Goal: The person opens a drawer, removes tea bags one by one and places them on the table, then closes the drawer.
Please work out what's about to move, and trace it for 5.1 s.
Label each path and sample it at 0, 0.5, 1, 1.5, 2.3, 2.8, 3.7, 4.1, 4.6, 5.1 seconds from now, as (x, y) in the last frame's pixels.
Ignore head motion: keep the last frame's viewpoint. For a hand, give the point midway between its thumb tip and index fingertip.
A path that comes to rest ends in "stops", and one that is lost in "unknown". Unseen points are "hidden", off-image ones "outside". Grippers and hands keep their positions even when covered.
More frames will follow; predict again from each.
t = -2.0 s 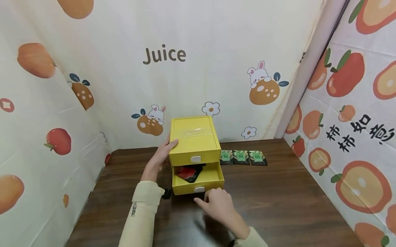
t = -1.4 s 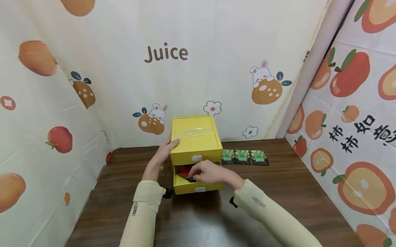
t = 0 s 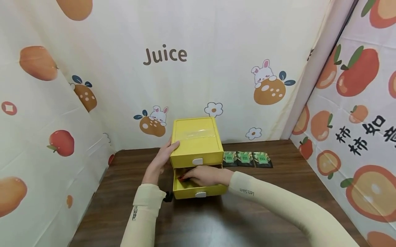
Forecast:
red and black tea bag: (184, 180) (193, 175) (225, 167) (243, 168) (234, 171) stops
right hand: (184, 181) (192, 177) (224, 167) (241, 168) (233, 177) (227, 179) (227, 178) (229, 164) (201, 171) (191, 180)

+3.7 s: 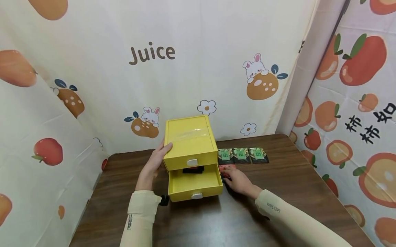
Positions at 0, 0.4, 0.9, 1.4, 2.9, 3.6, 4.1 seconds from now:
red and black tea bag: hidden hidden hidden hidden (195, 182) (237, 165) (244, 167)
right hand: (222, 176) (223, 162) (194, 172) (186, 181) (195, 180) (239, 167) (246, 169)

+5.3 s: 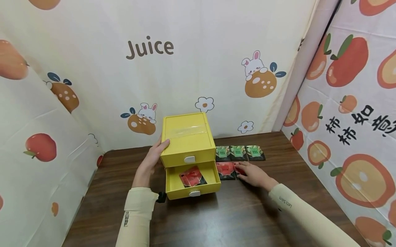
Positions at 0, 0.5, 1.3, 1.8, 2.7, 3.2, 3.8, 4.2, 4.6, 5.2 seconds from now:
red and black tea bag: (192, 178) (192, 178) (192, 178) (192, 178) (188, 179) (188, 177) (201, 177) (231, 164) (256, 157) (258, 166)
right hand: (237, 172) (237, 172) (217, 162) (188, 179) (189, 183) (188, 179) (202, 177) (232, 165) (255, 157) (260, 167)

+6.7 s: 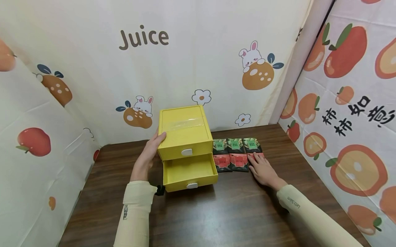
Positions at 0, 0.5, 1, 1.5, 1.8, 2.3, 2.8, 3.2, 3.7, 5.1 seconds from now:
yellow drawer with white handle: (191, 178) (191, 178) (191, 178) (191, 178) (191, 178) (191, 179) (190, 173) (188, 166) (188, 162) (188, 161)
dark teal drawer with white pull tab: hidden hidden hidden hidden hidden hidden hidden hidden (177, 173) (189, 171)
right hand: (250, 162) (252, 158) (241, 158) (217, 181) (202, 192) (194, 197) (192, 188) (191, 177) (190, 172) (192, 182)

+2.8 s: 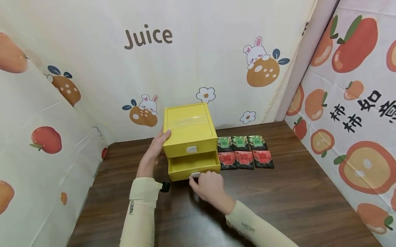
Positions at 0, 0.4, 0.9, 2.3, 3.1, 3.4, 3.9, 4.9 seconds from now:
yellow drawer with white handle: (194, 170) (193, 163) (192, 159) stops
dark teal drawer with white pull tab: hidden hidden (182, 170) (193, 169) (196, 179) (197, 182) (197, 182) (196, 185)
right hand: (197, 185) (195, 174) (195, 170) (197, 179) (199, 197) (201, 203) (202, 207) (193, 174)

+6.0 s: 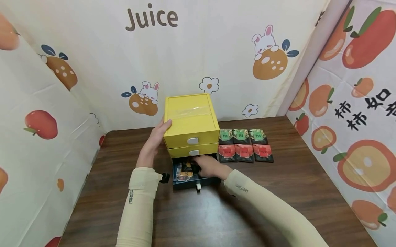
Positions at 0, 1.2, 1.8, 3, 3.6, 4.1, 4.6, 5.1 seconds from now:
orange and black tea bag: (194, 165) (205, 167) (229, 161) (230, 170) stops
right hand: (196, 168) (201, 167) (229, 159) (225, 178) (224, 179) (222, 173) (191, 172) (186, 176)

